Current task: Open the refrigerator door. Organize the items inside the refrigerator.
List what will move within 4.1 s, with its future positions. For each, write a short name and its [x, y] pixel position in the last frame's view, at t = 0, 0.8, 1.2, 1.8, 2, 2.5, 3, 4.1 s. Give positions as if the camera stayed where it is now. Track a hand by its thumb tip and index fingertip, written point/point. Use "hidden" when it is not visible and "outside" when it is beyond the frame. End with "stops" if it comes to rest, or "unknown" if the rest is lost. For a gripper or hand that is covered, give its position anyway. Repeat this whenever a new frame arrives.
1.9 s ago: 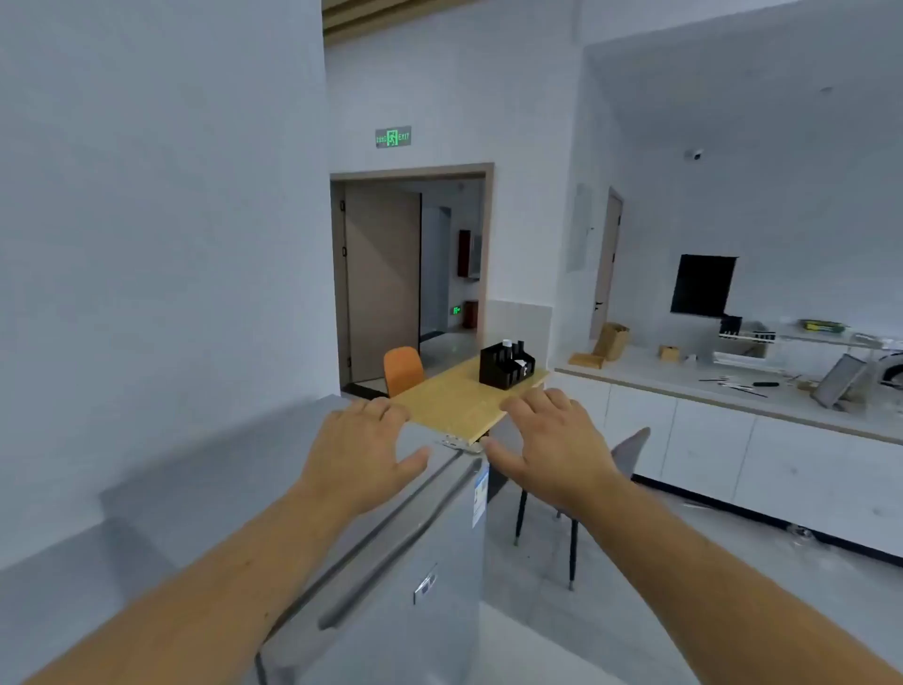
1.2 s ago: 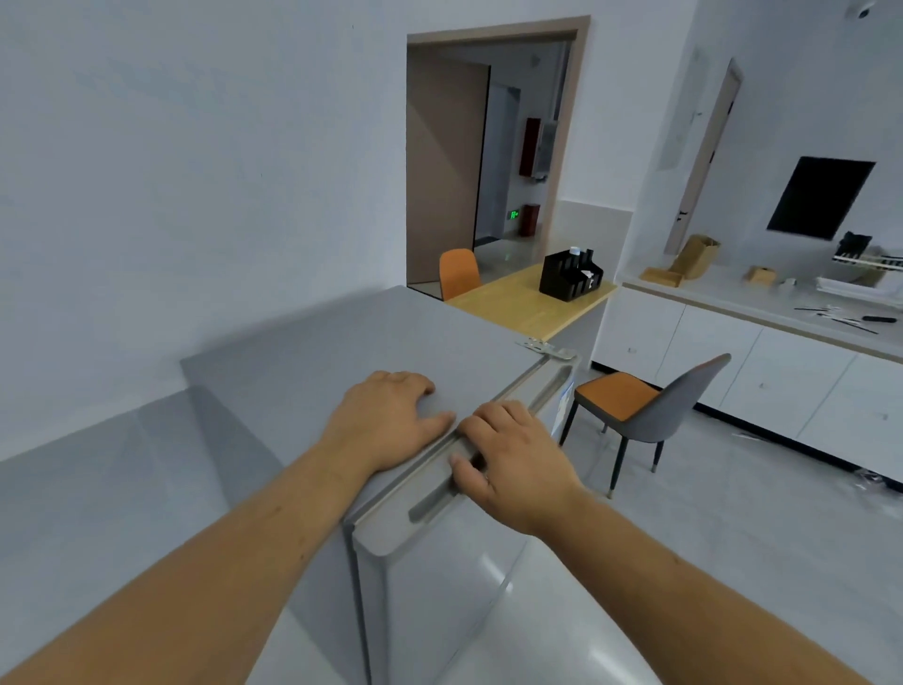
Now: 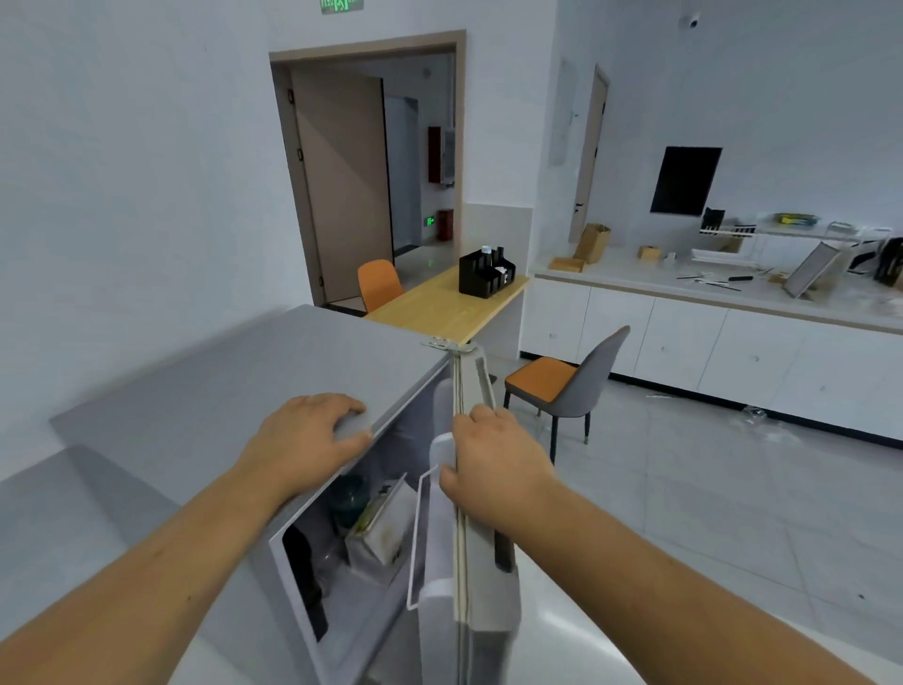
gray refrigerator door: [468, 565] [563, 512] [583, 495] [581, 475] stops
white food bag with yellow label: [381, 527] [381, 527] [381, 527] [381, 527] [381, 527] [391, 519] [406, 509] [404, 490]
left hand: [369, 429]/[363, 404] [364, 431]/[369, 408] [368, 430]/[371, 407] [432, 529]/[425, 500] [426, 575]/[405, 538] [390, 527]/[359, 519] [417, 528]/[397, 525] [332, 488]/[326, 485]
right hand: [443, 459]/[457, 435] [625, 453]/[598, 409] [646, 438]/[612, 386] [543, 488]/[528, 462] [466, 539]/[456, 516] [375, 504]/[387, 514] [403, 476]/[404, 480] [375, 470]/[366, 469]

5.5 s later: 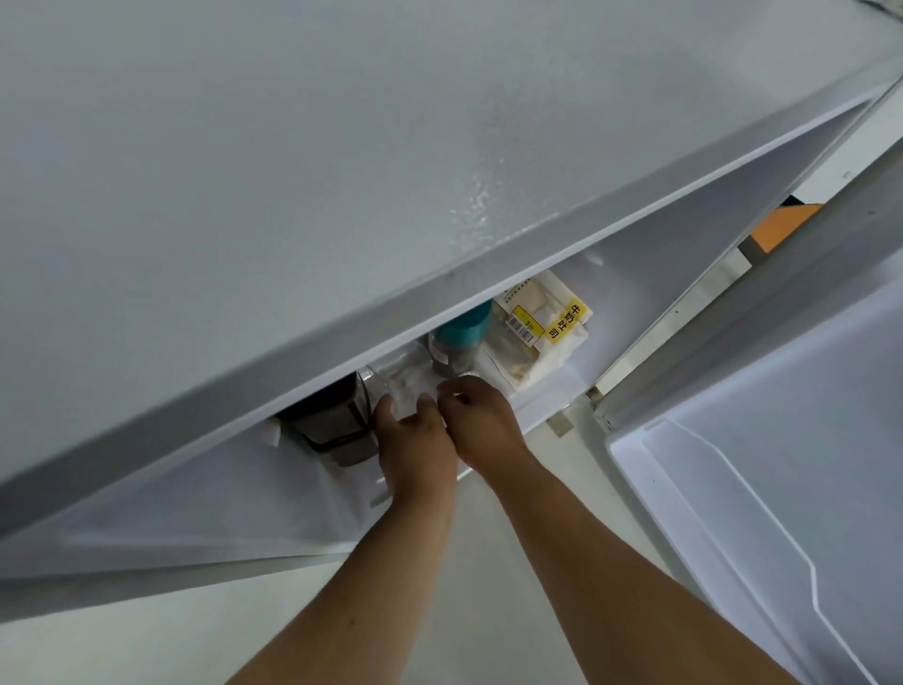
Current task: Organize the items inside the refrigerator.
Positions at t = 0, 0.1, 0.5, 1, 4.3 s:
small clear plastic cup: [449, 384] [450, 385] [458, 388] [480, 376] [492, 386]
small clear plastic cup: [399, 388] [401, 388] [413, 411] hidden [472, 408]
left hand: [421, 397]/[390, 392] [417, 385]/[400, 386] [411, 420]/[427, 420] [453, 409]/[471, 404] [438, 458]/[433, 454]
right hand: [445, 393]/[435, 387] [444, 389]/[435, 385] [440, 370]/[463, 358] [460, 401]/[487, 342] [516, 396]/[516, 395]

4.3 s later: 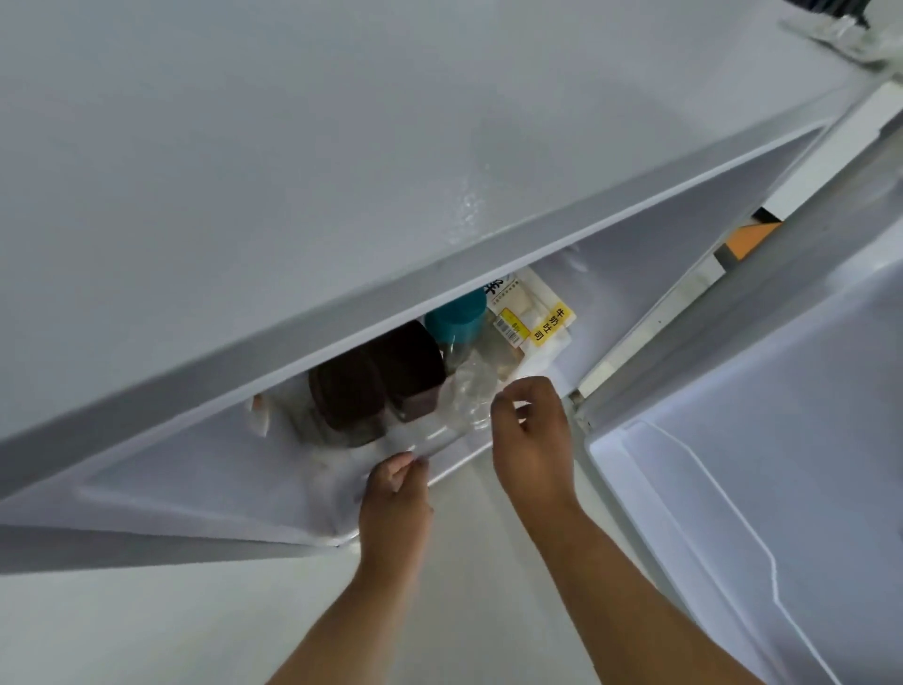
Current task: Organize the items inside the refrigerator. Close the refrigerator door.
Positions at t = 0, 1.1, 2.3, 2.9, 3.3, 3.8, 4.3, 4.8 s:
small clear plastic cup: [477, 384] [546, 443] [611, 599] outside [259, 661] [236, 616] hidden hidden
small clear plastic cup: [457, 405] [486, 409] [530, 594] outside [155, 664] [173, 602] [101, 648] hidden
left hand: [423, 454]/[418, 451] [500, 447]/[478, 384] [508, 624]/[522, 517] outside/[338, 650] outside/[205, 575] [176, 633]/[214, 543] outside/[290, 588] unknown
right hand: [500, 394]/[499, 394] [522, 456]/[557, 403] [585, 630]/[628, 556] outside outside/[264, 607] [220, 642]/[250, 573] outside/[362, 605] unknown

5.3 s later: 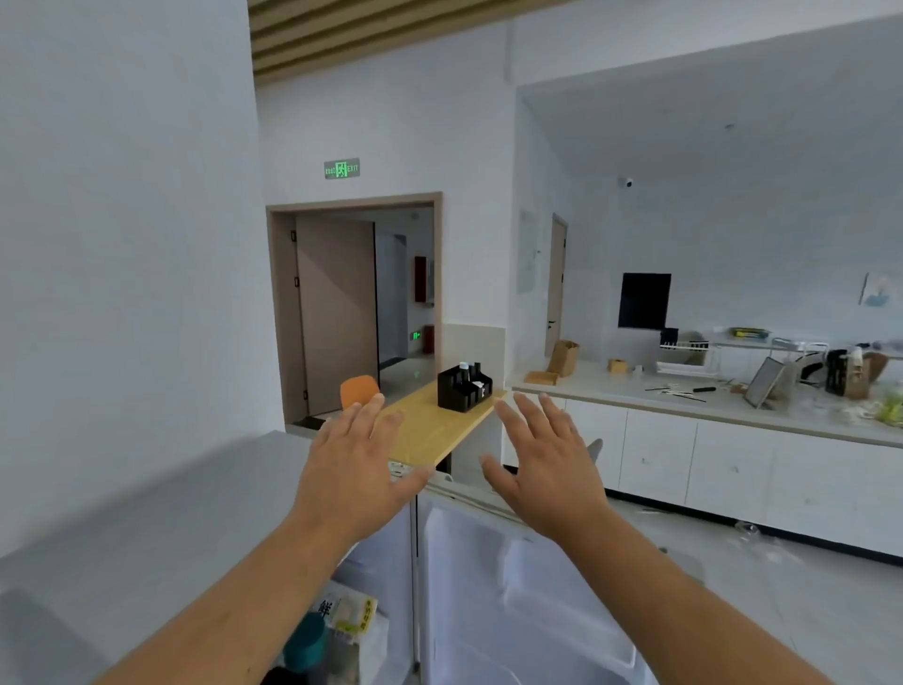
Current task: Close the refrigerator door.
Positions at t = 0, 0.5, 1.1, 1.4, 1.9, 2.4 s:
gray refrigerator door: [543, 600] [540, 639] [514, 660] [481, 678] outside outside
left hand: [430, 461]/[396, 415] [335, 546]/[325, 522] [316, 536]/[320, 528] [313, 543]/[324, 534] stops
right hand: [485, 451]/[501, 400] [559, 534]/[557, 515] [520, 584]/[519, 596] [458, 612]/[448, 607] [338, 611]/[344, 616] [300, 608]/[311, 607]

